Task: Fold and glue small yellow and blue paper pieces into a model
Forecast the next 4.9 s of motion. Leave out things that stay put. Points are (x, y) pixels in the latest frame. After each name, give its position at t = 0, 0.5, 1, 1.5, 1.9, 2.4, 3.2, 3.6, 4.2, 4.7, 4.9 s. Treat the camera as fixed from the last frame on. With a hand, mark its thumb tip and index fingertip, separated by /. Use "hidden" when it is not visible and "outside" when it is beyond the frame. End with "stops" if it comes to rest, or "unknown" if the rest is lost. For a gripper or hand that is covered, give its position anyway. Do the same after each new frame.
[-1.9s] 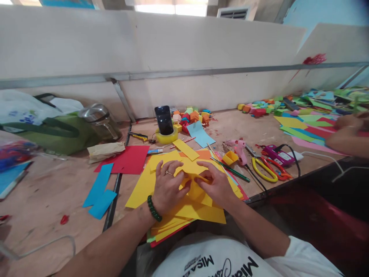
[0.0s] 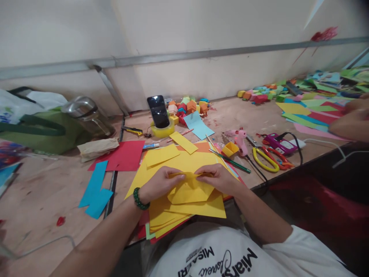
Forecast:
folded yellow paper: (190, 189) (195, 184) (190, 188) (191, 190) (186, 190) (183, 182) (179, 173) (180, 173) (192, 194) (194, 198) (187, 175)
left hand: (187, 176)/(187, 183) (186, 177)/(197, 174) (184, 178)/(189, 178) (183, 181)/(189, 181) (182, 186)/(190, 178) (181, 178)/(181, 184) (175, 162)/(177, 171) (175, 164)/(177, 170) (189, 182)/(191, 186) (190, 184)/(185, 192) (179, 168)/(181, 175)
right hand: (197, 177)/(193, 178) (208, 175)/(199, 177) (204, 174)/(196, 157) (193, 183)/(190, 161) (194, 179)/(178, 169) (191, 173)/(179, 163) (183, 190)/(172, 193) (184, 198)/(180, 190) (191, 177)/(191, 177) (189, 179)/(190, 182) (196, 169)/(198, 160)

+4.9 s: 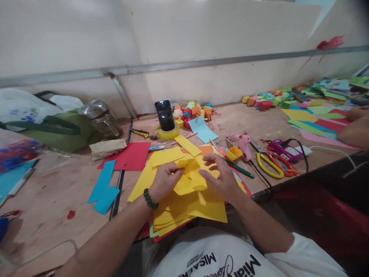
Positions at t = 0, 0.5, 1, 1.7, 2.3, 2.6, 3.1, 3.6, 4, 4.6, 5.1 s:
folded yellow paper: (190, 176) (194, 180) (196, 184) (198, 196) (195, 187) (196, 191) (195, 187) (195, 190) (195, 191) (194, 190) (196, 194)
left hand: (183, 169)/(184, 176) (184, 173)/(189, 176) (184, 176)/(189, 179) (188, 182)/(189, 188) (186, 176)/(184, 180) (186, 179)/(187, 186) (184, 177)/(184, 182) (184, 178)/(184, 182) (185, 177)/(188, 182) (185, 174)/(181, 180) (186, 179)/(183, 186)
right hand: (199, 170)/(201, 162) (196, 175)/(196, 172) (197, 175)/(199, 174) (196, 178)/(192, 177) (201, 176)/(200, 177) (200, 175)/(197, 174) (198, 176)/(199, 171) (202, 175)/(198, 178) (197, 174)/(194, 172) (201, 177)/(199, 180) (202, 178)/(195, 179)

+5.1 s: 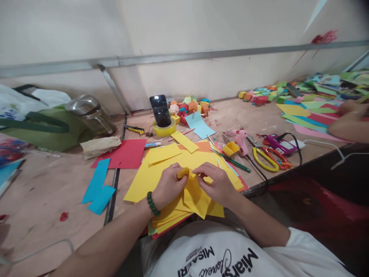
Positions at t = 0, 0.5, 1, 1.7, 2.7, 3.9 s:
folded yellow paper: (194, 191) (194, 190) (196, 193) (195, 195) (190, 184) (195, 194)
left hand: (184, 175)/(181, 183) (187, 181)/(194, 182) (188, 174)/(188, 180) (185, 181)/(190, 183) (183, 174)/(189, 166) (188, 181)/(189, 187)
right hand: (200, 175)/(193, 175) (197, 175)/(189, 171) (198, 173)/(195, 174) (198, 177)/(195, 181) (213, 181)/(211, 177) (196, 177)/(198, 182)

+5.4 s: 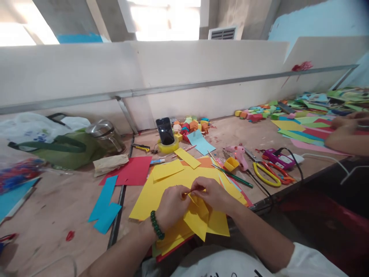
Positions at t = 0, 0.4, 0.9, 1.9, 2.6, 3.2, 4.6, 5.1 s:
folded yellow paper: (196, 215) (193, 209) (194, 209) (196, 193) (197, 193) (199, 195) stops
left hand: (185, 197)/(191, 201) (193, 200)/(194, 177) (193, 206)/(196, 178) (185, 183)/(191, 172) (185, 196)/(191, 194) (185, 196)/(194, 185) (189, 194)/(190, 196) (187, 195)/(190, 198)
right hand: (195, 192)/(192, 194) (196, 185)/(191, 185) (197, 187)/(195, 191) (204, 184)/(202, 177) (200, 186)/(199, 167) (215, 193)/(205, 191) (199, 187)/(198, 191) (202, 190)/(202, 195)

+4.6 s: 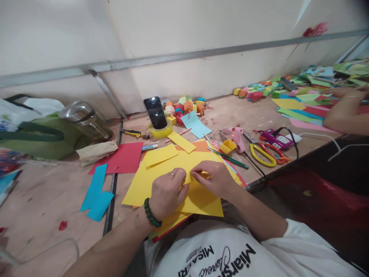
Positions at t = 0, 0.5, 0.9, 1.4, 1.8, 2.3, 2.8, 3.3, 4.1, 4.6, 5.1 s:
folded yellow paper: (193, 179) (191, 181) (190, 185) (190, 183) (189, 182) (190, 187) (192, 188) (192, 186) (187, 176) (190, 179) (187, 174)
left hand: (182, 180)/(183, 182) (180, 181)/(184, 183) (182, 185)/(186, 185) (181, 185)/(185, 184) (181, 184)/(185, 175) (185, 180)/(190, 183) (187, 180)/(189, 187) (185, 183)/(187, 187) (183, 175)/(185, 177) (185, 178)/(184, 184) (182, 173)/(182, 178)
right hand: (193, 172)/(192, 176) (196, 175)/(196, 179) (190, 178)/(191, 182) (196, 178)/(184, 169) (192, 182)/(187, 160) (194, 179)/(185, 158) (195, 167)/(195, 152) (190, 177)/(184, 167) (191, 174)/(192, 170) (195, 170)/(191, 170) (195, 170)/(194, 169)

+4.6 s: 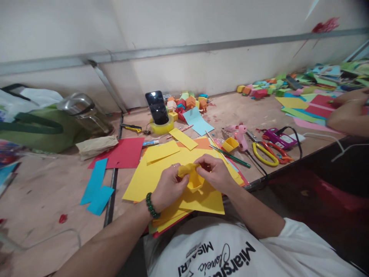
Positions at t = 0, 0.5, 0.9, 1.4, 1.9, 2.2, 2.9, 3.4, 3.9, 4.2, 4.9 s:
folded yellow paper: (192, 176) (188, 170) (189, 175) (187, 172) (188, 174) (187, 170) (191, 176) (190, 176) (190, 175) (194, 174) (187, 173)
left hand: (187, 174)/(186, 181) (184, 170)/(184, 175) (186, 173)/(192, 174) (184, 171)/(184, 178) (184, 170)/(185, 174) (182, 165)/(186, 165) (187, 173)/(190, 176) (183, 176)/(190, 171) (184, 174)/(192, 171) (188, 174)/(189, 181) (185, 173)/(183, 178)
right hand: (197, 167)/(193, 167) (198, 167)/(196, 166) (195, 171)/(192, 176) (192, 175)/(193, 171) (194, 173)/(192, 173) (198, 181)/(196, 171) (198, 182)/(192, 171) (193, 180)/(189, 177) (199, 176)/(194, 179) (201, 166)/(196, 167) (193, 176)/(192, 177)

